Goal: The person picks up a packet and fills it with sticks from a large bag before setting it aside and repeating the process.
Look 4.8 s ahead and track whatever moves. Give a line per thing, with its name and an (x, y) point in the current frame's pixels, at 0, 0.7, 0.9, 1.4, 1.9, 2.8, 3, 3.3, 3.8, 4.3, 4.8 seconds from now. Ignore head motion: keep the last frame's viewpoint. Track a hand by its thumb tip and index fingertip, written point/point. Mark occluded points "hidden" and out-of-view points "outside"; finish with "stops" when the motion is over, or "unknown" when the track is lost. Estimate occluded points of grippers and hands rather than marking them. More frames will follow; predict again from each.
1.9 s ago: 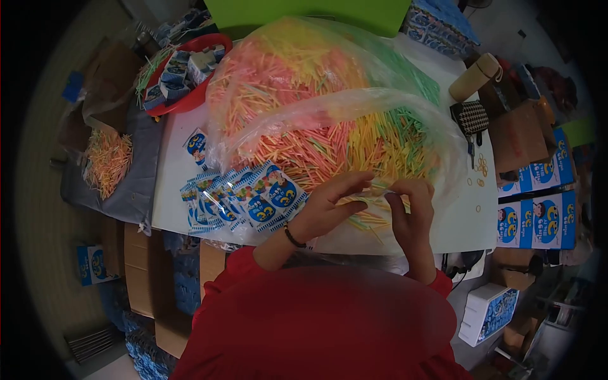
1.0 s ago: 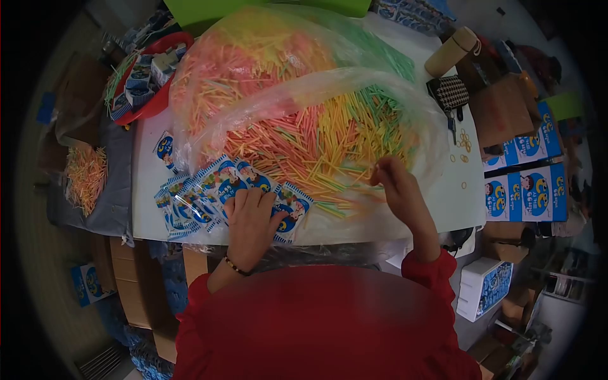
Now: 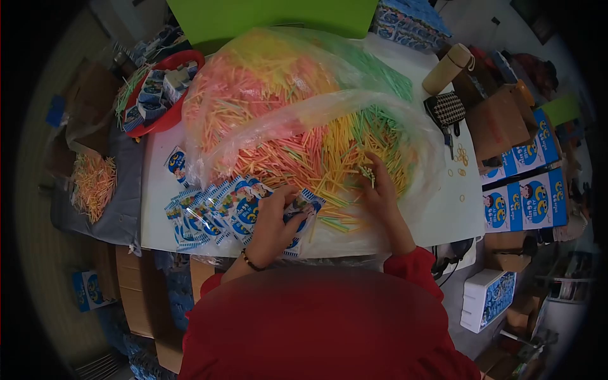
blue and white candy packet: (297, 207) (301, 182) (301, 190) (318, 191) (311, 188) (322, 201) (332, 202) (335, 204) (336, 199) (317, 201) (239, 185)
bunch of colored candy sticks: (366, 171) (392, 165) (381, 175) (395, 169) (390, 172) (400, 177) (395, 177) (369, 185) (350, 192) hidden hidden
left hand: (306, 212)/(297, 195) (303, 180)/(297, 163) (303, 183)/(300, 167) (314, 187)/(320, 180) (302, 186)/(314, 186) (320, 205)/(329, 199) (329, 211)/(337, 203) (331, 212)/(339, 203) (330, 208)/(339, 196) (324, 208)/(318, 179) (305, 203)/(298, 187)
right hand: (364, 173)/(363, 160) (392, 163)/(390, 155) (375, 176)/(373, 167) (394, 169)/(387, 161) (385, 179)/(386, 174) (396, 175)/(390, 171) (410, 167)/(394, 166) (372, 178)/(362, 180) (339, 202)/(338, 181) (352, 198)/(349, 188) (391, 174)/(391, 168)

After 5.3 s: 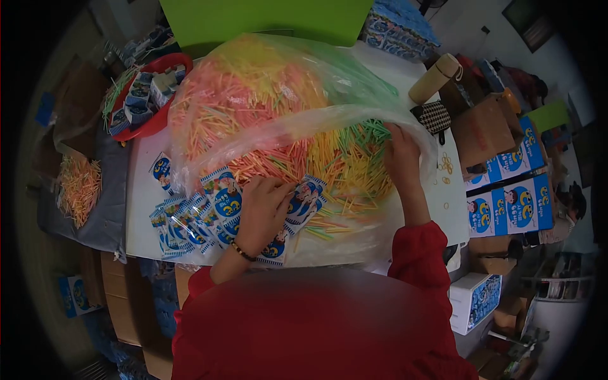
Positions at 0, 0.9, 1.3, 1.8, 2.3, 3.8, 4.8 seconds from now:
blue and white candy packet: (293, 198) (280, 191) (296, 197) (305, 200) (308, 207) (318, 205) (307, 211)
bunch of green candy sticks: hidden (383, 147) (381, 155) (365, 189) (378, 176) (332, 204) hidden
left hand: (291, 197)/(289, 189) (291, 189)/(292, 182) (289, 194)/(298, 192) (294, 197)/(306, 195) (300, 208)/(309, 202) (323, 216)/(331, 194) (313, 224)/(309, 200)
right hand: (389, 140)/(390, 124) (388, 159)/(383, 148) (375, 165)/(374, 156) (358, 191)/(355, 180) (366, 181)/(362, 177) (326, 208)/(313, 192) (341, 206)/(331, 180)

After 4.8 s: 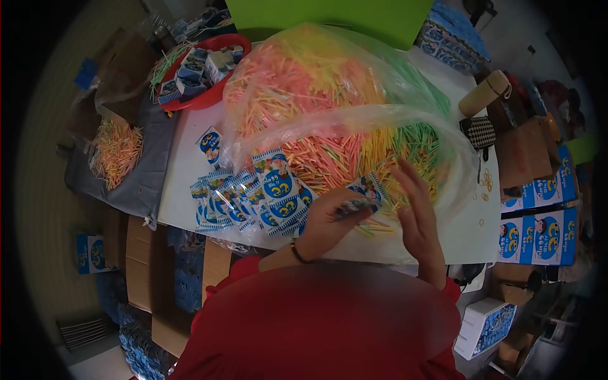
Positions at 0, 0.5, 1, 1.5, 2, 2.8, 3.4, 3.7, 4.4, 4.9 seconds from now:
blue and white candy packet: (354, 204) (278, 174) stops
blue and white candy packet: hidden (344, 201) (349, 184) (346, 173) (397, 210) (358, 184) (362, 192) (354, 196) (371, 206) (367, 207)
bunch of colored candy sticks: hidden hidden (426, 188) (425, 180) (400, 182) (411, 185) (410, 197) (397, 199) (443, 197) (401, 201)
left hand: (361, 217)/(360, 193) (346, 200)/(343, 178) (350, 190)/(354, 168) (352, 181)/(357, 171) (394, 213)/(400, 214) (366, 184)/(372, 180) (371, 197)/(374, 192) (363, 191)/(374, 194) (369, 214)/(376, 209) (371, 215)/(381, 207)
right hand: (394, 202)/(389, 175) (437, 193)/(438, 185) (426, 187)/(423, 174) (418, 183)/(416, 171) (401, 183)/(395, 172) (408, 190)/(405, 182) (423, 191)/(415, 185) (391, 201)/(379, 197) (442, 197)/(432, 192) (384, 211)/(382, 200)

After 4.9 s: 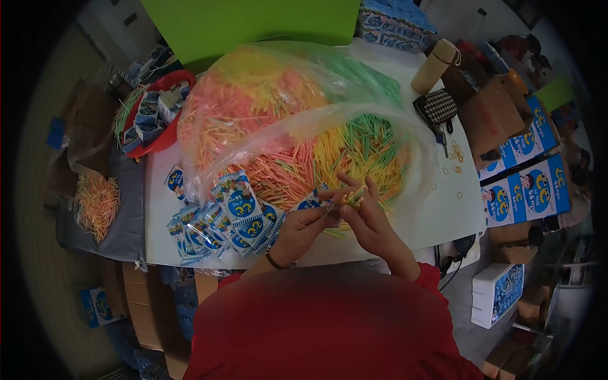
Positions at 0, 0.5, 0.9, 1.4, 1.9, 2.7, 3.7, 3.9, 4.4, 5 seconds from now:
blue and white candy packet: (332, 209) (332, 204) (239, 193) (232, 202) stops
blue and white candy packet: (312, 201) (312, 201) (312, 201) (321, 203) (311, 193) (309, 175) (300, 160) stops
blue and white candy packet: hidden hidden (278, 248) (278, 248) (278, 248) (278, 248) (335, 205) (329, 202) (326, 202) (324, 212)
bunch of yellow candy sticks: hidden hidden hidden hidden (382, 168) (398, 159) (374, 182) (394, 164) (396, 166) (347, 186)
left hand: (331, 218)/(340, 207) (336, 224)/(331, 184) (247, 193)/(216, 165) (313, 206)/(305, 191) (303, 199)/(305, 185) (290, 185)/(297, 154) (329, 204)/(337, 202) (324, 198)/(333, 199) (323, 201)/(331, 200) (323, 220)/(328, 208)
right hand: (339, 212)/(335, 201) (355, 198)/(356, 193) (395, 183)/(393, 175) (388, 176)/(377, 164) (380, 178)/(376, 169) (395, 156)/(387, 148) (371, 181)/(364, 174) (388, 164)/(381, 159) (400, 162)/(391, 158) (346, 187)/(337, 183)

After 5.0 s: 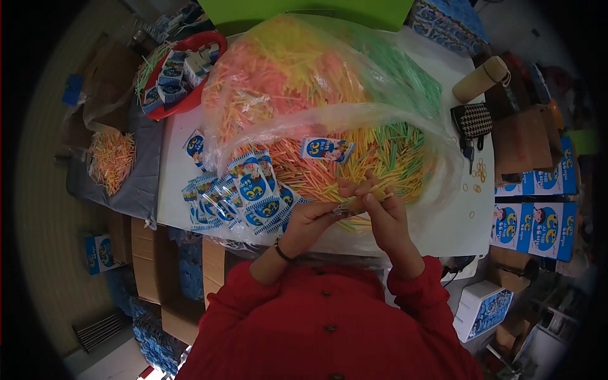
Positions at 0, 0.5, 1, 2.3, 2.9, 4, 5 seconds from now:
blue and white candy packet: (327, 149) (327, 149) (327, 149) (334, 210) (335, 213) (261, 180) (261, 180)
blue and white candy packet: (340, 208) (352, 191) (251, 175) (263, 179) (263, 179) hidden hidden
blue and white candy packet: hidden hidden (293, 227) hidden hidden (338, 224) (348, 211)
bunch of yellow candy sticks: hidden hidden hidden hidden hidden (391, 185) (409, 178)
left hand: (337, 216)/(345, 205) (344, 205)/(353, 186) (260, 177)/(249, 158) (327, 205)/(334, 207) (333, 215)/(337, 202) (332, 225)/(342, 218) (338, 205)/(347, 201)
right hand: (368, 197)/(360, 191) (365, 201)/(369, 173) (390, 193)/(386, 188) (362, 219)/(361, 220) (360, 228)/(361, 222) (387, 188)/(387, 174) (413, 169)/(409, 160)

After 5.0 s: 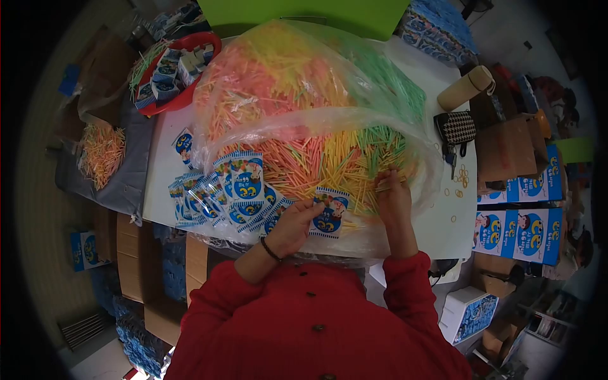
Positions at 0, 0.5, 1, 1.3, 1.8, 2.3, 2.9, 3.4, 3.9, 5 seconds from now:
blue and white candy packet: (329, 212) (333, 206) (335, 212) (339, 205) (238, 175) stops
blue and white candy packet: (276, 217) (276, 217) (276, 217) (276, 217) (276, 217) (276, 217) (276, 217) (276, 219) (272, 215) (317, 202)
bunch of yellow candy sticks: (389, 181) (382, 190) (340, 211) hidden hidden hidden hidden hidden hidden hidden
bunch of colored candy sticks: hidden hidden hidden hidden hidden hidden (381, 188) (379, 192) (370, 195) (386, 190)
left hand: (319, 204)/(329, 202) (327, 214)/(334, 206) (328, 217)/(336, 203) (333, 216)/(337, 189) (245, 168)/(225, 145) (281, 235)/(265, 221) (291, 237)/(275, 227) (282, 230)/(263, 214) (277, 227)/(266, 213) (310, 205)/(313, 199)
right hand: (394, 172)/(390, 164) (384, 190)/(374, 186) (332, 223)/(329, 199) (353, 215)/(360, 200) (407, 193)/(407, 186) (373, 204)/(376, 181) (370, 191)/(369, 184) (368, 188)/(363, 187) (363, 191)/(359, 187) (398, 180)/(388, 173)

